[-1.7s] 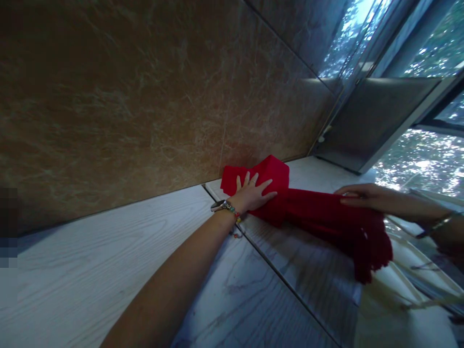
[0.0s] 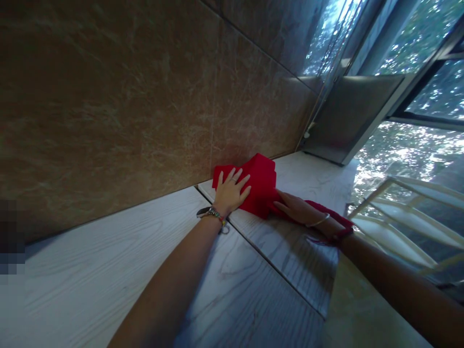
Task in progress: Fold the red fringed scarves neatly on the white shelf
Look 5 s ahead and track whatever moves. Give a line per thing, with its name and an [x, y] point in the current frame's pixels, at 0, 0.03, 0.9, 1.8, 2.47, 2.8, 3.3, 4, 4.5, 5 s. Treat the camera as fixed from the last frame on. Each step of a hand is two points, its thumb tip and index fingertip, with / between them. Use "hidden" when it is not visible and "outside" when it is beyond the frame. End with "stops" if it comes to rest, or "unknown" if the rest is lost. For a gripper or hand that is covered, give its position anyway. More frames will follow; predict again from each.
left hand: [247, 186]/[248, 176] [245, 185]/[245, 175] [222, 166]/[223, 167] [227, 184]/[225, 172] outside unknown
right hand: [271, 203]/[267, 192] [272, 203]/[268, 193] [249, 199]/[242, 188] [246, 204]/[247, 191] [149, 259]/[135, 251] unknown

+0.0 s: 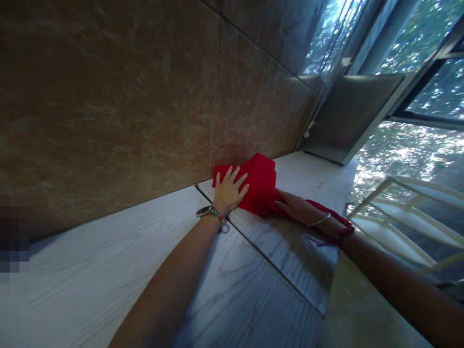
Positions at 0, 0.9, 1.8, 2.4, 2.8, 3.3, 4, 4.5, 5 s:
left hand: [245, 185]/[245, 175] [222, 166]/[223, 167] [227, 184]/[225, 172] outside unknown
right hand: [272, 203]/[268, 193] [249, 198]/[242, 188] [246, 204]/[247, 190] [150, 257]/[136, 249] unknown

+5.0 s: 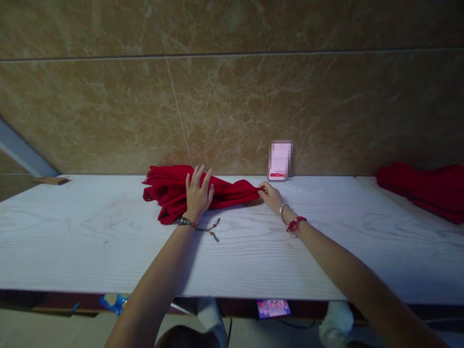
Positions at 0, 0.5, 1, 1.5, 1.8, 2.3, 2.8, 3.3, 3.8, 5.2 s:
long red fringed scarf: [196, 193] [246, 205] [251, 209] [271, 199] [278, 197] [281, 196] [284, 198] [284, 198] [317, 215] [315, 232]
left hand: [211, 184]/[211, 171] [224, 189]/[216, 171] [237, 207]/[246, 196] [187, 191]/[195, 189] [215, 191]/[219, 178] [246, 205]/[245, 193] [242, 203]/[241, 194] [238, 203]/[240, 197] [245, 223]/[246, 218] [297, 239]/[293, 226]
right hand: [257, 191]/[257, 191] [313, 185]/[313, 187] [280, 213]/[272, 197] [326, 206]/[308, 202] [323, 200]/[302, 192] [285, 209]/[274, 202] [286, 208]/[276, 204] [289, 214]/[279, 210] [302, 236]/[288, 233] [321, 223]/[314, 225]

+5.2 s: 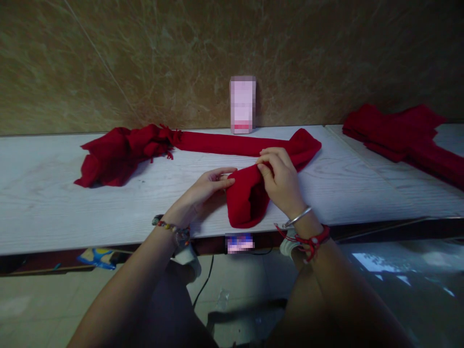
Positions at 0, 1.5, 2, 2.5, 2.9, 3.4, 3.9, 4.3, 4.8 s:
long red fringed scarf: [257, 174] [254, 168] [257, 167] [258, 166] [250, 167] [247, 169] [242, 167] [242, 165] [245, 165]
left hand: [238, 183]/[239, 172] [228, 186]/[226, 175] [235, 190]/[233, 178] [235, 185]/[230, 189] [220, 174]/[216, 180] [208, 167]/[205, 172] [216, 171]/[212, 177] [214, 172]/[211, 176] [218, 169]/[214, 176]
right hand: [261, 163]/[254, 167] [235, 185]/[230, 187] [236, 186]/[232, 190] [238, 186]/[235, 192] [251, 179]/[249, 184] [255, 168]/[256, 179] [239, 178]/[246, 190] [228, 180]/[238, 190] [233, 181]/[235, 189]

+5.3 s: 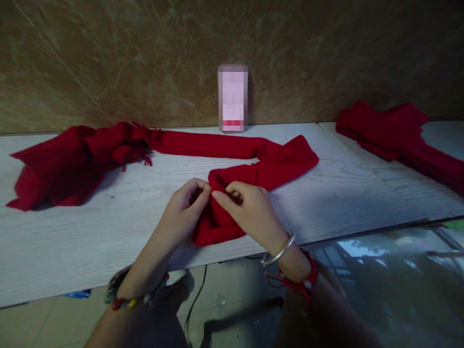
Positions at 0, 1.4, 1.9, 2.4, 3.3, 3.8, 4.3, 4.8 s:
long red fringed scarf: [250, 176] [253, 177] [251, 176] [246, 178] [246, 180] [245, 177] [244, 179] [233, 178]
left hand: [212, 191]/[211, 196] [233, 211]/[221, 206] [225, 201]/[210, 197] [190, 189]/[195, 183] [223, 199]/[224, 199] [221, 200]/[219, 198] [213, 192]/[212, 196] [164, 174]/[164, 178]
right hand: [212, 194]/[223, 205] [230, 195]/[228, 205] [238, 188]/[240, 199] [255, 181]/[258, 192] [252, 185]/[250, 191] [246, 197]/[240, 187] [244, 196]/[248, 201] [280, 180]/[285, 188]

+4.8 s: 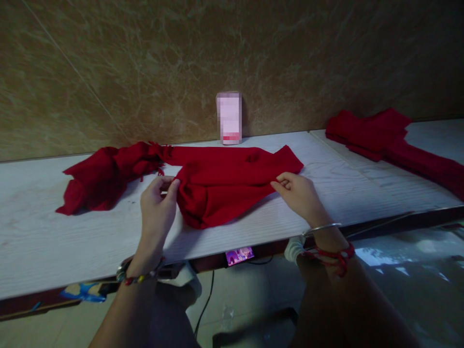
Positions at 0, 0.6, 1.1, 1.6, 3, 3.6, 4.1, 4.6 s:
long red fringed scarf: [231, 182] [235, 187] [232, 186] [232, 185] [237, 193] [233, 191] stops
left hand: [177, 180]/[176, 183] [183, 190]/[184, 196] [179, 182]/[180, 186] [161, 190]/[159, 192] [201, 189]/[199, 193] [179, 185]/[178, 191] [189, 187]/[191, 191] [193, 186]/[195, 191]
right hand: [272, 182]/[276, 188] [277, 182]/[278, 183] [279, 168]/[282, 172] [303, 171]/[305, 175] [300, 166]/[297, 168] [291, 173]/[291, 176] [294, 163]/[296, 161] [288, 169]/[286, 168]

